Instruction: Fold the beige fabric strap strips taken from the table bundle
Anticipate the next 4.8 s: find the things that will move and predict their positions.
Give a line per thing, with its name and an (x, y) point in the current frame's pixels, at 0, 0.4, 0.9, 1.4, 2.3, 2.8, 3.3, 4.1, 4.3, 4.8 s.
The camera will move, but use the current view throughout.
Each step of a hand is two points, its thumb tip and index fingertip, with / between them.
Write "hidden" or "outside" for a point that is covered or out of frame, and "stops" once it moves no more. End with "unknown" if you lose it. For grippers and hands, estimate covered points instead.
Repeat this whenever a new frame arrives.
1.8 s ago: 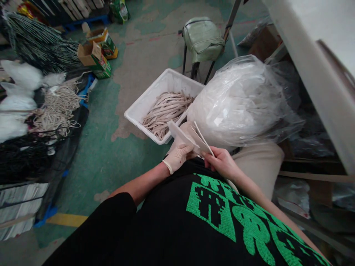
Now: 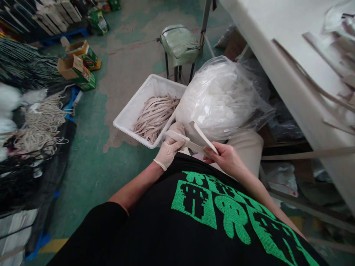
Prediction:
beige fabric strap: (191, 146) (193, 141) (196, 148) (191, 166) (233, 140) (227, 141) (115, 63) hidden hidden hidden
beige fabric strap: (199, 137) (222, 126) (223, 129) (233, 120) (257, 100) (316, 97) (243, 133) (240, 137) (239, 137) (228, 137)
beige fabric strap: (206, 139) (246, 125) (241, 132) (249, 126) (267, 115) (352, 104) (274, 133) (263, 144) (261, 144) (252, 139)
clear plastic sleeve: (173, 135) (182, 138) (186, 145) (177, 153) (220, 154) (183, 159) (117, 71) hidden hidden hidden
clear plastic sleeve: hidden hidden hidden hidden hidden hidden hidden (199, 121) (196, 127) (147, 135)
left hand: (187, 141)/(184, 142) (191, 139)/(189, 144) (186, 138)/(195, 141) (169, 121)/(171, 117) (232, 147)/(228, 149) (171, 147)/(176, 147) (120, 86)/(124, 80) (200, 133)/(198, 136) (199, 128)/(200, 134) (123, 97)/(129, 96)
right hand: (200, 147)/(203, 155) (212, 141)/(209, 141) (215, 150)/(212, 151) unknown

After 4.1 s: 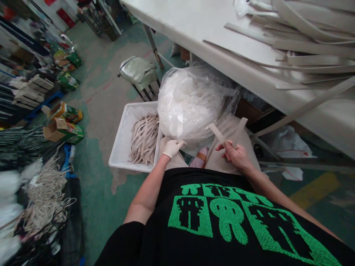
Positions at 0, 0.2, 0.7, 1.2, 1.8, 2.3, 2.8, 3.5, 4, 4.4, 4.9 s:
beige fabric strap: (217, 133) (216, 134) (205, 140) (183, 156) (182, 158) (183, 156) (184, 154) (184, 158) (180, 156) (179, 157) (182, 156)
beige fabric strap: (239, 132) (237, 132) (225, 134) (199, 156) (195, 153) (198, 148) (199, 148) (195, 160) (197, 158) (195, 159) (196, 155)
clear plastic sleeve: (180, 132) (175, 142) (129, 174) (154, 154) (157, 151) (159, 150) (162, 149) (158, 152) stops
left hand: (185, 142)/(185, 145) (178, 142)/(183, 146) (92, 152)/(95, 151) (155, 147)/(159, 146) (160, 147)/(165, 144) (159, 147)/(162, 150) (160, 147)/(165, 144) (163, 147)/(167, 144) (162, 147)/(167, 142) (164, 147)/(168, 144) (163, 147)/(168, 145)
right hand: (224, 141)/(219, 149) (223, 141)/(218, 150) (214, 146)/(214, 157) (193, 164)/(197, 172) (190, 162)/(195, 172) (190, 162)/(195, 171) (191, 161)/(195, 170) (195, 165)/(196, 167) (195, 164)/(197, 169) (195, 165)/(197, 169) (193, 162)/(196, 169)

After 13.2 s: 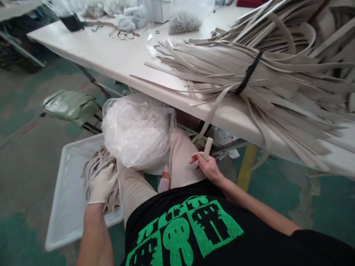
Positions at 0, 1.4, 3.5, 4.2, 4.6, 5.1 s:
beige fabric strap: (207, 149) (202, 122) (217, 173) (192, 158) (157, 161) (146, 163)
beige fabric strap: (214, 109) (220, 103) (223, 169) (195, 151) (157, 156) (147, 153)
clear plastic sleeve: hidden hidden hidden hidden (145, 168) (161, 182)
left hand: (117, 172)/(114, 165) (151, 172)/(151, 167) (137, 143)/(135, 139) (124, 144)/(126, 144) (134, 165)/(138, 162) (121, 150)/(119, 144)
right hand: (196, 153)/(191, 158) (202, 126)/(197, 126) (218, 177)/(222, 184) (191, 161)/(191, 170) (157, 164)/(153, 166) (150, 161)/(151, 167)

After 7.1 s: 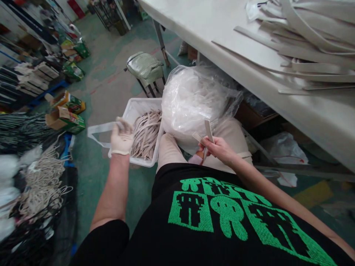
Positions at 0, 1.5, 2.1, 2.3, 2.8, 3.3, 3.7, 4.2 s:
beige fabric strap: (197, 137) (183, 146) (177, 143) (181, 143) (180, 144) (189, 145) (190, 146) (194, 146)
beige fabric strap: (209, 132) (198, 140) (190, 141) (200, 140) (195, 141) (211, 140) (215, 141) (207, 144)
clear plastic sleeve: (100, 132) (159, 147) (157, 138) (155, 139) (162, 140) (163, 140) (162, 140) (171, 138)
left hand: (114, 124)/(121, 119) (166, 142)/(170, 139) (175, 141)/(175, 137) (172, 140)/(173, 136) (185, 142)/(187, 140) (180, 139)/(181, 138) (181, 139)/(183, 138) (190, 140)/(192, 141)
right hand: (199, 138)/(200, 148) (192, 145)/(189, 146) (191, 146)/(184, 140) (195, 144)/(187, 138) (195, 145)/(187, 137) (200, 145)/(192, 137) (202, 148)/(194, 138) (203, 148)/(196, 139)

